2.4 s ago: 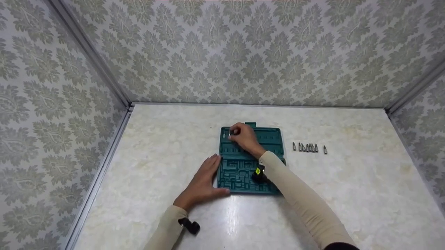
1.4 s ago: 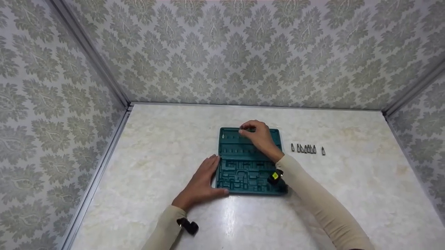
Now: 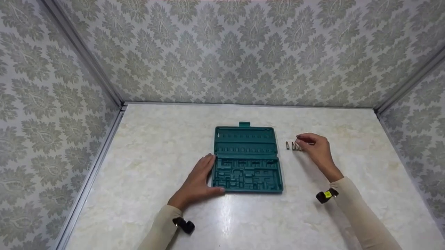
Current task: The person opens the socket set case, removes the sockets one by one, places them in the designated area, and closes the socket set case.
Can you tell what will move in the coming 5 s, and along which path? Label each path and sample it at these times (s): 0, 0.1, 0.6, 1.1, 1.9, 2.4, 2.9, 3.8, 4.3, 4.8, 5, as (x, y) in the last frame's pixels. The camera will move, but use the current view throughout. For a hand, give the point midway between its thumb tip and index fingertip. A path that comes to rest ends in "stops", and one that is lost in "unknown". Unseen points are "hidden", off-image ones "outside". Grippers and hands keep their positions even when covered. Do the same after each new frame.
small metal bit socket: (298, 138) (301, 139) (316, 143) (323, 149) (318, 148) stops
right hand: (292, 137) (295, 138) (310, 141) (318, 146) (314, 147) (310, 141) (281, 140) (253, 135) (238, 135) (224, 133) (219, 133)

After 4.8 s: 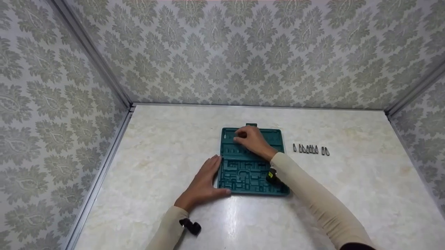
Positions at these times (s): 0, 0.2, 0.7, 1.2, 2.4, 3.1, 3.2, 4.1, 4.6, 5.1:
small metal bit socket: (225, 136) (225, 136) (225, 136) (226, 135) (234, 126) (260, 128) (263, 129) (306, 134) (326, 142) (333, 149)
right hand: (230, 135) (226, 135) (220, 135) (221, 133) (229, 126) (255, 128) (257, 129) (300, 133) (320, 141) (327, 148)

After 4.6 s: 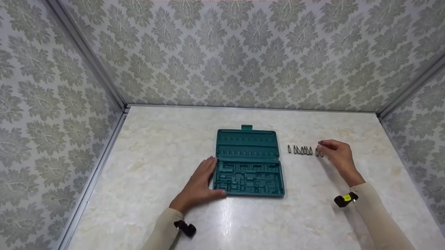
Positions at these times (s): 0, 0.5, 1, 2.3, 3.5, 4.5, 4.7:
small metal bit socket: (320, 144) (327, 151) stops
right hand: (314, 143) (321, 150) (320, 152) (281, 137) (271, 132) (281, 127) (282, 130)

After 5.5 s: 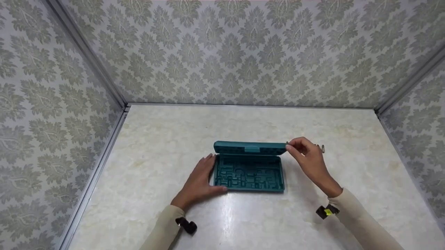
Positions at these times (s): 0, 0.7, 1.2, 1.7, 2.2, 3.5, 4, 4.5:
right hand: (282, 145) (281, 163) (280, 171) (279, 174) (277, 180) (247, 183) stops

